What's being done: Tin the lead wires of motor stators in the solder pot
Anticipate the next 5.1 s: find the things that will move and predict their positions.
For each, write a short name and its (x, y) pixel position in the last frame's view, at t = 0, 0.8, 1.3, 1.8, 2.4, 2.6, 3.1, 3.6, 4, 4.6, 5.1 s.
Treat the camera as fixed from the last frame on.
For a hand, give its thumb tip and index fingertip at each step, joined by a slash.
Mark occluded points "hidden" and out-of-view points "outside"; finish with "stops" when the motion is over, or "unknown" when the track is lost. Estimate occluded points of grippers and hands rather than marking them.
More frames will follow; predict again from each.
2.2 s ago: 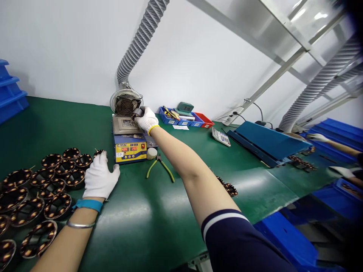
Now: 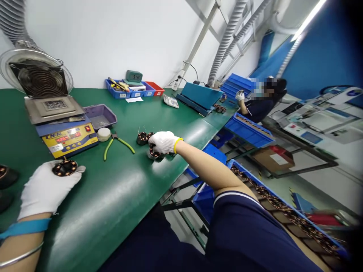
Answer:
copper-wound motor stator: (65, 168) (84, 187) (86, 185) (92, 168) (91, 170) (88, 172) (67, 112) (35, 89) (34, 93) (37, 114) (47, 192)
left hand: (84, 166)/(68, 167) (93, 193)/(82, 165) (89, 190)/(78, 168) (66, 197)/(61, 212) (81, 187)/(75, 191) (87, 181)/(81, 196) (49, 189)/(52, 191) (83, 191)/(79, 190) (84, 192)/(80, 190) (70, 183)/(58, 172) (68, 189)/(56, 176)
right hand: (154, 147)/(151, 146) (81, 184)/(78, 180) (82, 193)/(83, 169) (88, 175)/(92, 156) (88, 177)/(92, 156) (86, 181)/(91, 158) (66, 119)/(69, 98) (44, 100)/(36, 84) (44, 104)/(32, 86) (27, 117)/(38, 94) (50, 176)/(55, 192)

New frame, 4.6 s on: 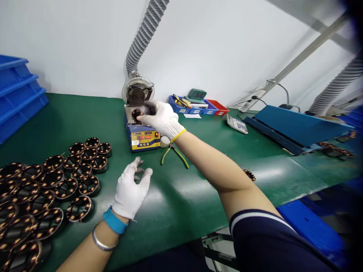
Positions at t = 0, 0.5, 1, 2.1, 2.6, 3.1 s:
copper-wound motor stator: (140, 116) (134, 170) (150, 108) (143, 108) (143, 106) (155, 129)
copper-wound motor stator: (99, 164) (99, 164) (99, 164) (118, 165) (120, 164) hidden
left hand: (148, 170)/(140, 159) (147, 174)/(137, 161) (136, 168)/(122, 152) (139, 171)/(130, 158) (141, 172)/(132, 158) (148, 170)/(136, 155)
right hand: (137, 117)/(144, 103) (143, 160)/(136, 172) (149, 110)/(152, 97) (143, 109)/(144, 99) (143, 110)/(145, 98) (154, 126)/(157, 130)

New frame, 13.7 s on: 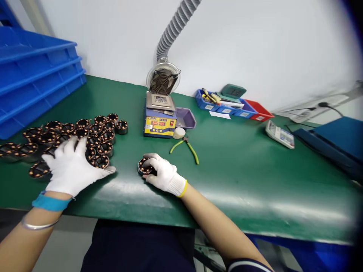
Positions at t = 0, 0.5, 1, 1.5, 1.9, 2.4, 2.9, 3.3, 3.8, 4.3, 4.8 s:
copper-wound motor stator: (147, 167) (157, 163) (161, 161) (172, 156) (174, 155) (185, 95) (166, 81) (166, 81) (167, 81) (135, 142) (170, 89)
left hand: (114, 168)/(90, 138) (162, 170)/(157, 156) (160, 166)/(159, 149) (153, 153)/(147, 155) (159, 164)/(150, 171) (164, 179)/(163, 171) (162, 175)/(162, 168) (162, 175)/(162, 167) (156, 160)/(153, 148) (145, 150)/(137, 139) (145, 142)/(132, 126)
right hand: (146, 178)/(143, 166) (161, 172)/(160, 159) (158, 170)/(165, 150) (166, 164)/(173, 147) (166, 163)/(174, 147) (181, 100)/(191, 83) (167, 90)/(165, 78) (166, 90)/(164, 79) (164, 85)/(169, 71) (139, 144)/(140, 148) (167, 90)/(174, 84)

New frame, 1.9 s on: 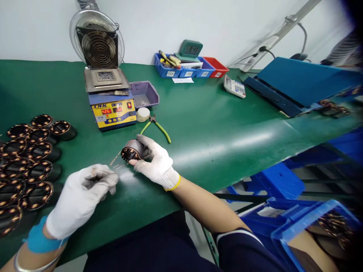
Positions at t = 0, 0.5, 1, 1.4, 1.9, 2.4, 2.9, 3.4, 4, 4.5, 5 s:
copper-wound motor stator: (133, 152) (124, 65) (95, 48) (95, 49) (85, 45) (65, 159) (102, 59) (102, 58) (100, 53) (98, 50) (140, 72)
copper-wound motor stator: (62, 131) (62, 131) (62, 131) (62, 131) (62, 131) (62, 131) (61, 131) (81, 136) (125, 165) (129, 174) (119, 158)
left hand: (115, 173)/(108, 184) (129, 186)/(126, 175) (124, 182)/(123, 172) (125, 182)/(123, 172) (112, 166)/(105, 151) (96, 158)/(83, 146) (99, 143)/(70, 129) (100, 137)/(79, 129) (111, 175)/(119, 152) (124, 183)/(130, 160) (129, 162)/(121, 151)
right hand: (128, 163)/(135, 137) (123, 74)/(128, 45) (104, 63)/(95, 45) (104, 64)/(94, 46) (86, 55)/(86, 28) (78, 156)/(91, 156) (99, 62)/(109, 52) (100, 63)/(104, 55) (100, 62)/(102, 53) (98, 60)/(101, 50) (142, 71)/(144, 73)

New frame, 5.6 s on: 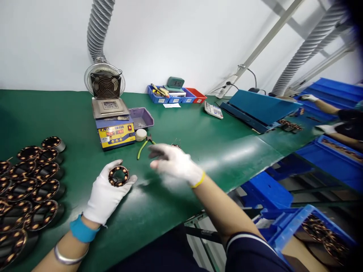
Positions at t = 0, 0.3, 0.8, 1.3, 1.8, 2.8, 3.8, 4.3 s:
copper-wound motor stator: (119, 177) (123, 176) (136, 161) (134, 123) (112, 88) (114, 88) stops
left hand: (134, 178)/(121, 162) (127, 181)/(120, 160) (99, 172)/(98, 184) (114, 167)/(114, 168) (130, 178)/(122, 167) (125, 173)/(115, 160) (132, 179)/(118, 159) (132, 180)/(120, 160)
right hand: (148, 164)/(147, 149) (121, 181)/(121, 162) (134, 170)/(138, 148) (131, 129)/(136, 112) (112, 98)/(110, 80) (109, 94)/(116, 82) (116, 101)/(116, 77) (116, 101)/(114, 79)

